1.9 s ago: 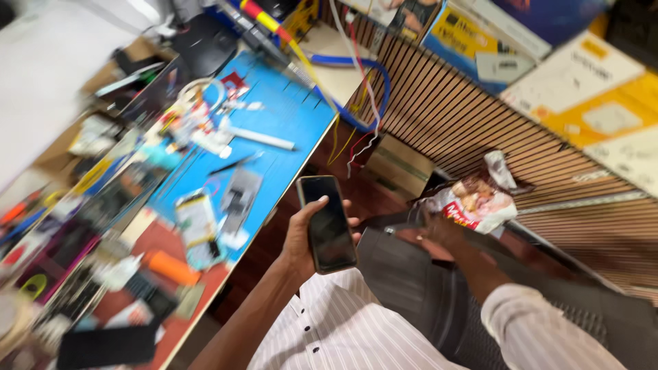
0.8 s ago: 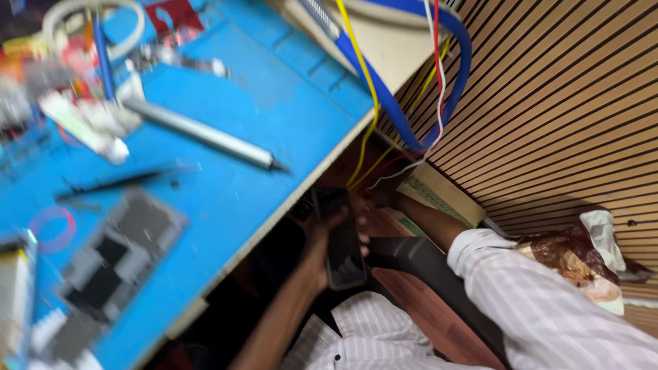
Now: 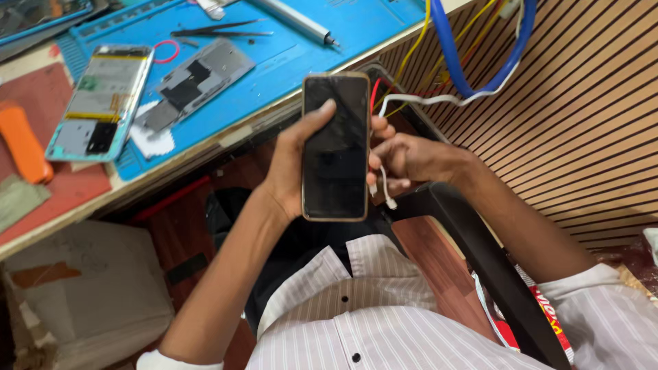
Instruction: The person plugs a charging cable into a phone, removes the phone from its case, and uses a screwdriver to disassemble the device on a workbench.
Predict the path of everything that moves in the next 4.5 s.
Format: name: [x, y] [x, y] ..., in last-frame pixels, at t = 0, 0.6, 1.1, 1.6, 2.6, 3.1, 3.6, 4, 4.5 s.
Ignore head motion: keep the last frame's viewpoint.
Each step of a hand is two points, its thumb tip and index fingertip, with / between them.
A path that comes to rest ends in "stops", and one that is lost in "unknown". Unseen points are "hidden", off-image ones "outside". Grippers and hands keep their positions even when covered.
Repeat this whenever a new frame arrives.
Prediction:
blue smartphone: [335, 147] [248, 182] [266, 206] [265, 207] [263, 215] [262, 218] [262, 218] [243, 220] [247, 223]
clear patterned phone case: [335, 148] [248, 184] [267, 208] [266, 209] [263, 217] [263, 220] [263, 220] [244, 222] [248, 225]
white charging cable: [422, 100] [350, 180] [336, 213] [320, 267] [317, 311] [316, 303] [312, 295] [321, 241] [318, 283]
red charging cable: [377, 87] [346, 119] [367, 131] [384, 153] [389, 157] [390, 160] [377, 155] [336, 166] [342, 180]
left hand: [328, 102]/[380, 127] [227, 160]/[265, 141] [247, 200]/[269, 181] [241, 204]/[270, 185] [243, 211]/[269, 196] [243, 214]/[271, 199] [242, 211]/[271, 195] [226, 217]/[253, 194] [231, 218]/[261, 193]
right hand: [382, 177]/[380, 174] [337, 160]/[319, 144] [319, 163]/[315, 164] [310, 207]/[314, 201] [301, 231]/[303, 225] [303, 232]/[305, 227] [303, 236]/[302, 205] [313, 247]/[321, 246] [307, 238]/[305, 223]

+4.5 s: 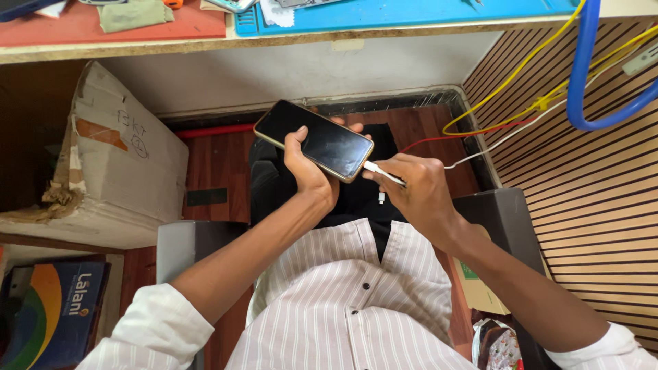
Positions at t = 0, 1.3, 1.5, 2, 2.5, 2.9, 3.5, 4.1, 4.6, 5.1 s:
blue smartphone: [314, 140] [318, 133] [318, 134] [321, 134] [321, 133] [330, 126] [340, 130] [347, 124] stops
clear patterned phone case: [314, 142] [318, 134] [318, 135] [321, 135] [321, 134] [330, 127] [340, 130] [347, 124] stops
white charging cable: [452, 165] [461, 168] [461, 168] [464, 169] [464, 170] [461, 170] [461, 175] stops
left hand: [304, 126]/[340, 120] [315, 126]/[353, 121] [315, 126]/[354, 121] [317, 125]/[355, 120] [316, 123]/[356, 120] [290, 104]/[344, 88] [293, 104]/[364, 95] [294, 100]/[377, 90] [296, 102]/[377, 93] [299, 103]/[377, 95]
right hand: [367, 179]/[370, 165] [372, 168]/[372, 175] [371, 170]/[371, 174] [373, 170]/[372, 176] [373, 171]/[371, 176] [383, 165]/[380, 176] [378, 185]/[377, 196] [361, 206]/[364, 215] [364, 204]/[360, 208] [364, 204]/[358, 204]

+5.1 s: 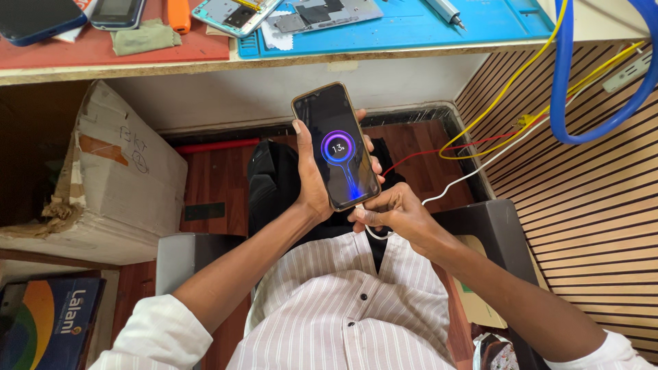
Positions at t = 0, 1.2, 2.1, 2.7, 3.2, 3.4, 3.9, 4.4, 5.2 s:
blue smartphone: [336, 147] [336, 149] [336, 148] [335, 146] [332, 144] [329, 144] [338, 141] [338, 149] [335, 160]
clear patterned phone case: [336, 147] [336, 149] [336, 148] [335, 146] [332, 144] [329, 144] [340, 141] [344, 149] [337, 160]
white charging cable: [445, 191] [446, 188] [446, 186] [438, 188] [436, 190] [434, 190] [496, 103] stops
left hand: [289, 125]/[363, 114] [290, 124]/[362, 114] [290, 125]/[362, 115] [290, 122]/[362, 111] [286, 120]/[358, 110] [285, 120]/[354, 108] [345, 131]/[332, 121] [356, 145]/[323, 113] [358, 155]/[291, 125]
right hand: [356, 218]/[351, 218] [355, 218]/[351, 222] [355, 217]/[354, 223] [356, 215]/[351, 218] [353, 214]/[347, 216] [355, 208]/[348, 214] [376, 170]/[377, 155] [354, 202]/[361, 181] [373, 175]/[371, 177]

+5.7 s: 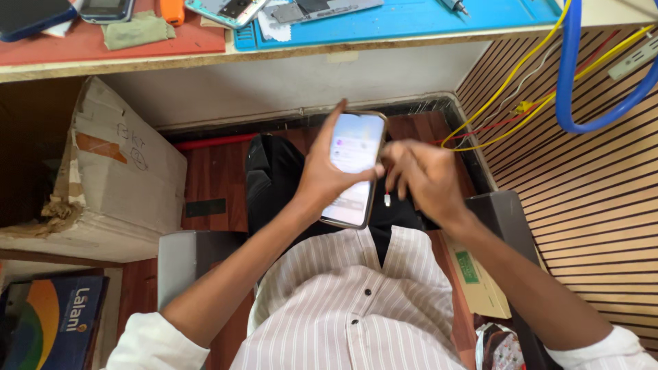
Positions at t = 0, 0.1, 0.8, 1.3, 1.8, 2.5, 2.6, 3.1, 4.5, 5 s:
blue smartphone: [352, 170] [363, 183] [357, 190] [352, 173] [336, 164] [345, 168] [345, 170] [347, 168] [371, 154] [372, 152]
clear patterned phone case: [354, 171] [364, 184] [366, 198] [397, 184] [407, 173] outside outside outside outside outside
left hand: [380, 175]/[341, 99] [384, 200]/[361, 114] [383, 194]/[376, 134] [336, 149]/[375, 147] [316, 142]/[364, 127] [330, 138]/[379, 154] [333, 140]/[380, 160] [330, 146]/[372, 160] [337, 140]/[350, 151] [340, 140]/[353, 155]
right hand: [397, 149]/[383, 157] [401, 139]/[390, 139] [396, 149]/[384, 157] [406, 130]/[394, 135] [429, 126]/[422, 113] outside outside outside [376, 154]/[390, 147] [375, 156]/[390, 146]

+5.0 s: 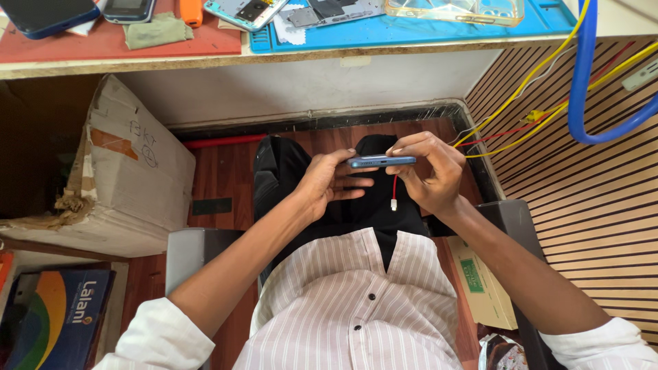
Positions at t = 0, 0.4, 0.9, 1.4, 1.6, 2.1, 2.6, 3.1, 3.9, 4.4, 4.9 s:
blue smartphone: [381, 160] [356, 164] [345, 163] [351, 168] [353, 170] [357, 172] [356, 169] [347, 165] [356, 165] [361, 162] [363, 160]
left hand: [351, 148]/[363, 163] [340, 140]/[354, 147] [321, 133]/[343, 137] [329, 133]/[352, 132] [333, 134]/[355, 135] [339, 135]/[360, 138] [335, 132]/[356, 135] [327, 129]/[355, 137] [335, 134]/[347, 138] [348, 146]/[358, 154] [351, 147]/[359, 157]
right hand: [385, 164]/[400, 154] [376, 174]/[379, 171] [361, 171]/[373, 114] [380, 181]/[405, 94] [385, 176]/[407, 92] [382, 161]/[401, 90] [373, 165]/[382, 102] [369, 157]/[379, 99] [404, 122]/[399, 103] [380, 145]/[365, 147] [381, 146]/[365, 152]

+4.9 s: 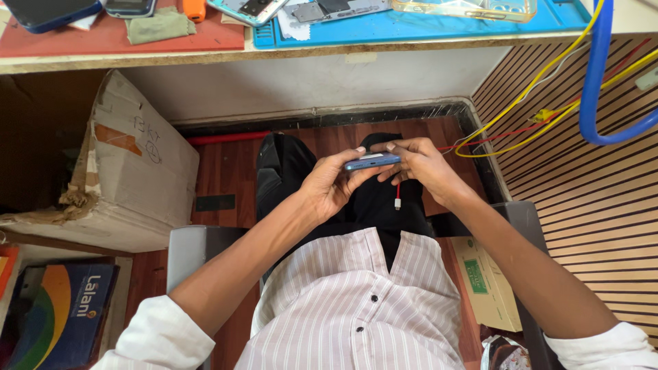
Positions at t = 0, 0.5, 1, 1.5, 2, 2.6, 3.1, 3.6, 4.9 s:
blue smartphone: [371, 160] [373, 163] [375, 163] [376, 164] [377, 164] [376, 165] [365, 162] [362, 162] [364, 172]
left hand: [359, 147]/[368, 157] [359, 148]/[367, 158] [359, 147]/[368, 159] [360, 148]/[369, 160] [361, 148]/[368, 160] [361, 148]/[368, 158] [359, 152]/[355, 135] [344, 142]/[356, 145] [343, 140]/[363, 152]
right hand: [390, 146]/[373, 152] [388, 147]/[372, 153] [387, 147]/[370, 154] [386, 147]/[369, 153] [387, 147]/[370, 154] [385, 148]/[370, 152] [395, 135]/[397, 99] [398, 167]/[406, 90] [392, 140]/[405, 84]

